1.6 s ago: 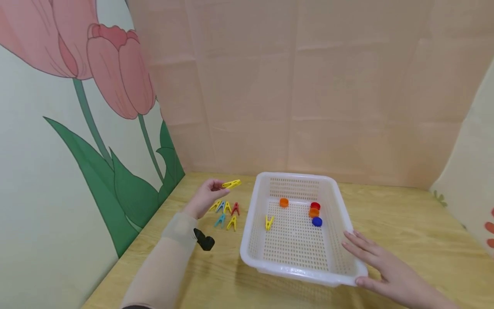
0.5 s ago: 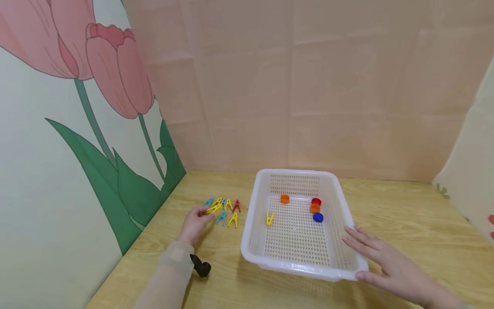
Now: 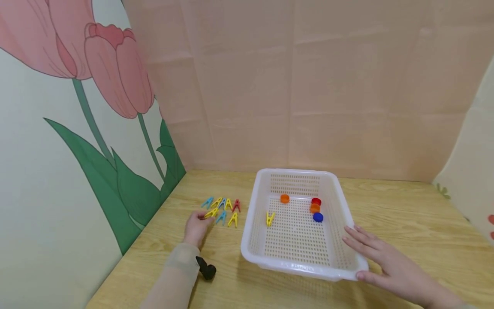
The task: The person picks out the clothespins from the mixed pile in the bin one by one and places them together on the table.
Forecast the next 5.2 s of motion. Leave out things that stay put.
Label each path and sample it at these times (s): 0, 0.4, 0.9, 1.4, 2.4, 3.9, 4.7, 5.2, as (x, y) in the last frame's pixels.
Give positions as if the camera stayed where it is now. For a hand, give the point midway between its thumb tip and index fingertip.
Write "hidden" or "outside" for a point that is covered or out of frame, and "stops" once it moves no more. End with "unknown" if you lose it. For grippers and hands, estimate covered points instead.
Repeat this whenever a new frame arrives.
left hand: (220, 215) (219, 218) (220, 218) (220, 217) (226, 197) (298, 184) (291, 218) (285, 211)

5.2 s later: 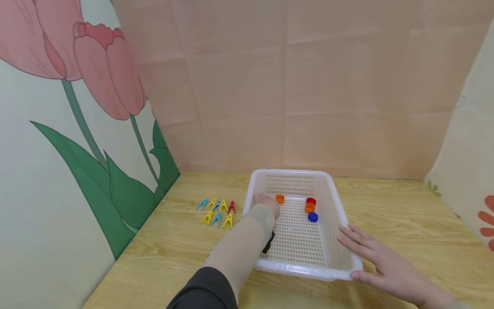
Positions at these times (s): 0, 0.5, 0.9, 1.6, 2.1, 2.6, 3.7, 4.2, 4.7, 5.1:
yellow clothespin: hidden hidden hidden (278, 222) (281, 219) (283, 217) (299, 206) (303, 198) (286, 188) (271, 185)
left hand: (282, 209) (282, 209) (285, 224) (290, 217) (293, 218) (289, 222) (305, 209) (308, 200) (293, 192) (277, 189)

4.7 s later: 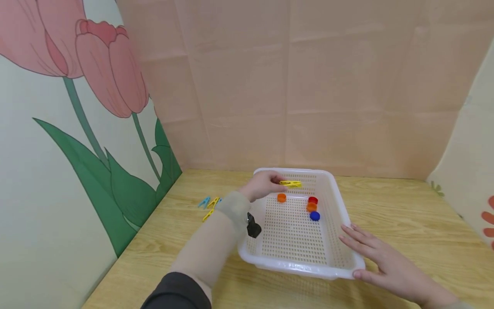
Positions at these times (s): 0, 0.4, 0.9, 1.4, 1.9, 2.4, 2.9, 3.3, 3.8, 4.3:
yellow clothespin: (291, 184) (276, 181) (249, 178) (222, 185) (204, 198) (195, 211) stops
left hand: (297, 188) (282, 185) (255, 182) (229, 190) (211, 202) (203, 214) (204, 216) (200, 213) (200, 207) (202, 199)

